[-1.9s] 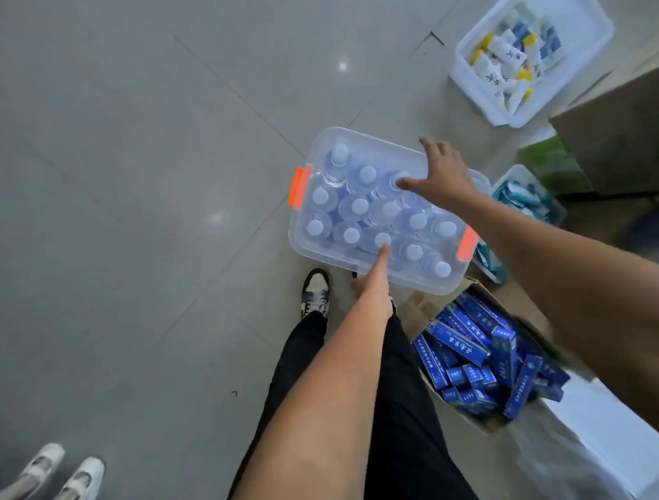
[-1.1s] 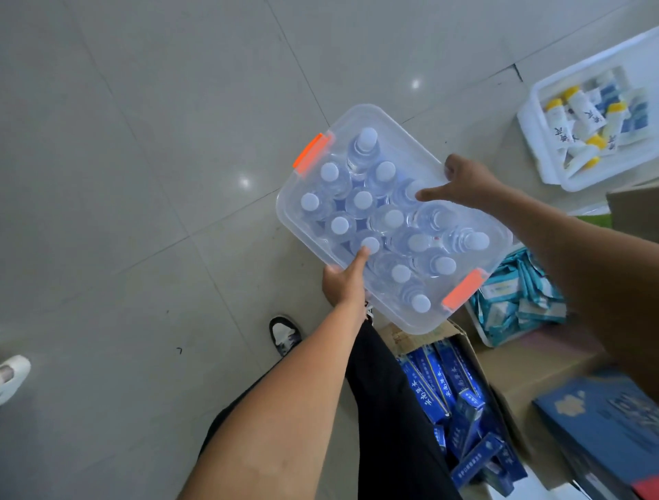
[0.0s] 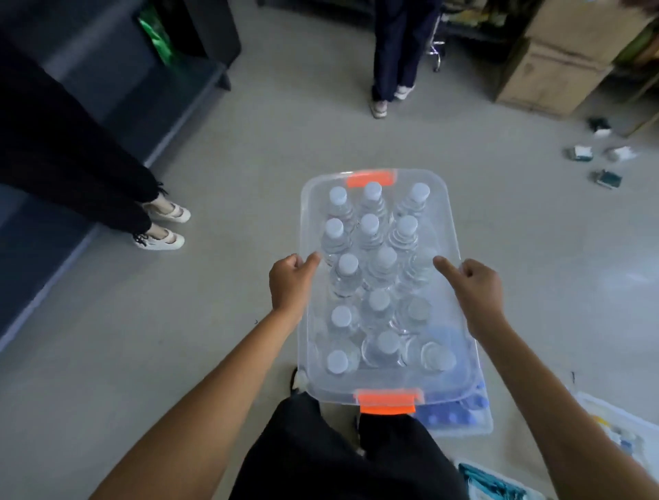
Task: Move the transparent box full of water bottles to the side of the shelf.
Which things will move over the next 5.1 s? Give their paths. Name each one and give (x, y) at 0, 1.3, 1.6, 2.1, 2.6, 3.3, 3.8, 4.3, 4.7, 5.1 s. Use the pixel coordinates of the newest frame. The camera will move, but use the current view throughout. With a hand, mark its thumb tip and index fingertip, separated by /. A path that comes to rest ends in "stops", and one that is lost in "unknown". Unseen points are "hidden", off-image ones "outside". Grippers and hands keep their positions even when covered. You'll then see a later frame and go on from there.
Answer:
transparent lidded box of white-capped bottles with orange latches: (383, 287) outside outside outside outside outside outside outside outside outside
left hand: (310, 254)/(288, 274) outside outside outside outside outside outside outside outside outside
right hand: (428, 257)/(457, 279) outside outside outside outside outside outside outside outside outside

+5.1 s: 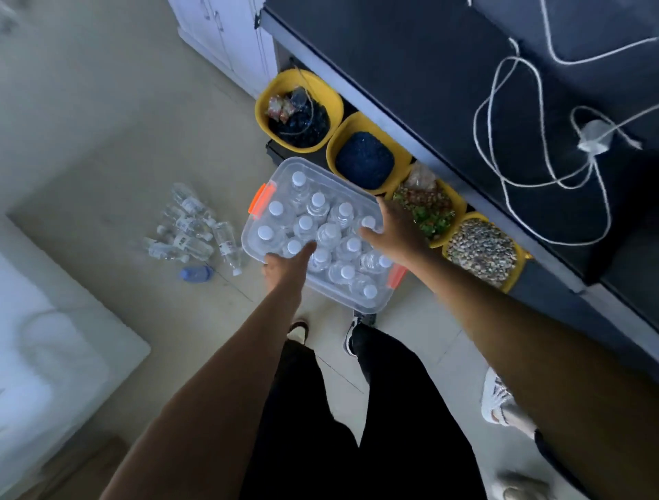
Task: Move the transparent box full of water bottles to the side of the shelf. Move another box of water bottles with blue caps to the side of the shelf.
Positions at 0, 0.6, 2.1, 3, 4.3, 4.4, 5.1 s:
left hand: (315, 237)/(283, 252) outside unknown
right hand: (360, 228)/(378, 198) outside outside outside outside outside outside

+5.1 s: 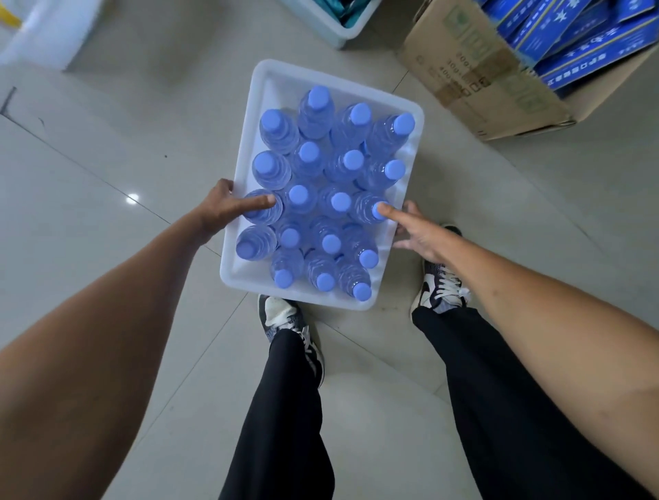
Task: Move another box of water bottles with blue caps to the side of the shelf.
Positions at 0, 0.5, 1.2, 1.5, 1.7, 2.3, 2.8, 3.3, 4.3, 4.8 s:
white open box of blue-capped bottles: (321, 186) (336, 200) (335, 200) (352, 206) (402, 216) hidden hidden hidden hidden hidden
left hand: (281, 204)/(258, 203) (300, 214)/(272, 220) (304, 198)/(271, 194) (323, 206)/(288, 205) (372, 192)/(326, 208) unknown
right hand: (375, 201)/(389, 205) (397, 207)/(406, 207) (399, 210)/(409, 196) (432, 218)/(435, 202) (540, 223)/(511, 204) unknown

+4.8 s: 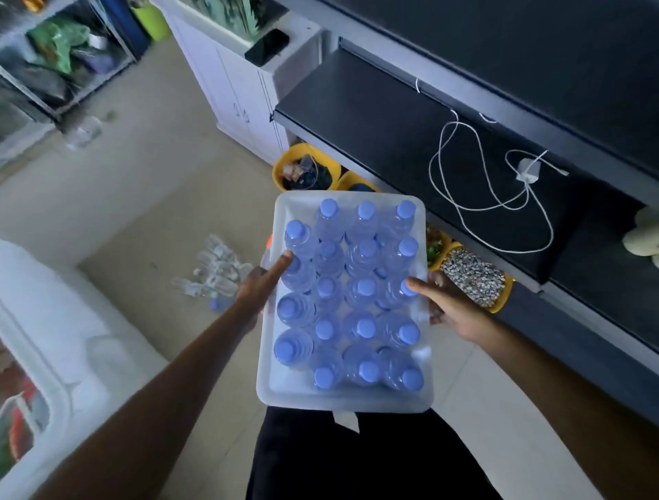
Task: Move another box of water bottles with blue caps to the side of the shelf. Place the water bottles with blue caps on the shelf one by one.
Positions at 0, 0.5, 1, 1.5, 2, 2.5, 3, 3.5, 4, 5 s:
white open box of blue-capped bottles: (347, 301) (330, 260) (324, 253) (324, 252) (328, 245) stops
blue-capped water bottle: (326, 293) (326, 293) (326, 293) (326, 293) (326, 293) (286, 205) (276, 194) (261, 133) outside outside
blue-capped water bottle: (364, 291) (364, 291) (364, 291) (364, 291) (364, 291) (308, 213) (302, 205) (304, 140) outside outside
left hand: (292, 244)/(288, 276) (289, 190)/(278, 219) (289, 176)/(276, 204) (287, 183)/(276, 191) (289, 203)/(285, 182) (287, 221)/(292, 211) (287, 199)/(285, 190) (278, 119)/(259, 108) outside outside
right hand: (402, 277)/(418, 282) (364, 237)/(369, 244) (348, 230)/(361, 253) (344, 229)/(362, 243) (329, 226)/(351, 213) (318, 230)/(325, 221) (318, 215)/(323, 210) (319, 122)/(325, 113) outside outside

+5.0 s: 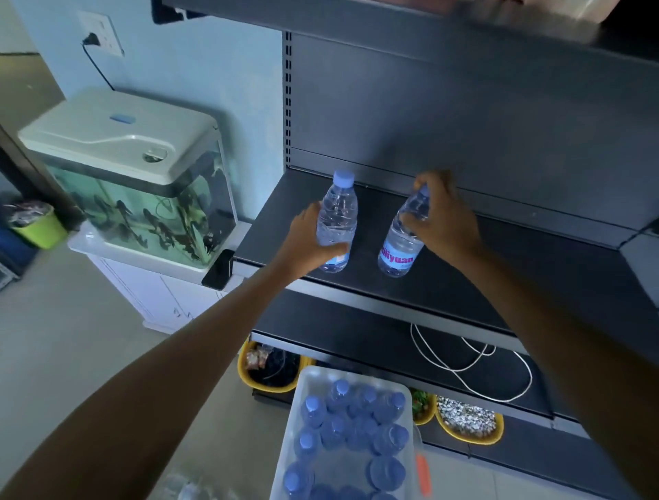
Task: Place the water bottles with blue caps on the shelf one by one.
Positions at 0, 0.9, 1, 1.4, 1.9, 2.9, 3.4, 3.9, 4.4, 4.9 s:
blue-capped water bottle: (336, 224) (351, 216) (352, 215) (346, 199) (326, 176) (316, 146) stops
blue-capped water bottle: (406, 233) (410, 229) (410, 229) (381, 202) (358, 167) (342, 156) (341, 149) stops
left hand: (344, 250)/(330, 217) (359, 257)/(326, 235) (360, 255)/(326, 233) (354, 235)/(321, 220) (326, 212)/(303, 202) (310, 184)/(298, 187) (307, 188)/(298, 184) (313, 188)/(292, 174) (327, 215)/(310, 188) (335, 323)/(329, 301)
right hand: (406, 217)/(416, 191) (380, 268)/(412, 244) (378, 265)/(411, 243) (354, 241)/(379, 221) (335, 204)/(358, 200) (337, 198)/(345, 199) (333, 203)/(334, 192) (333, 204)/(337, 188) (330, 221)/(335, 196) (342, 298)/(337, 282)

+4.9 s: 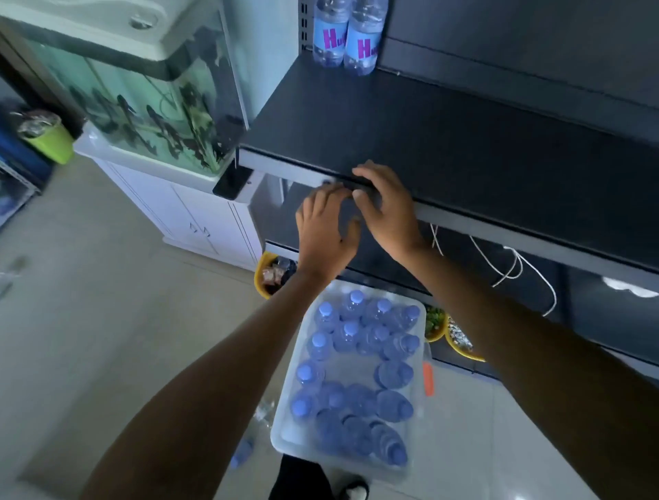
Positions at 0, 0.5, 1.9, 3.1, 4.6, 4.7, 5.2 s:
blue-capped water bottle: (348, 335) (348, 335) (375, 283) (397, 100) (397, 25) (399, 21) (403, 13)
blue-capped water bottle: (375, 339) (375, 339) (444, 287) (447, 116) (435, 41) (435, 40) (440, 29)
left hand: (352, 218)/(347, 194) (341, 349)/(328, 328) (393, 249)/(365, 242) (415, 115)/(400, 64) (383, 81)/(372, 76) (386, 81)/(376, 71) (395, 84)/(378, 51)
right hand: (362, 191)/(358, 173) (372, 358)/(377, 331) (471, 246)/(478, 237) (448, 71)/(486, 75) (405, 82)/(431, 86) (410, 80)/(432, 85) (414, 91)/(432, 73)

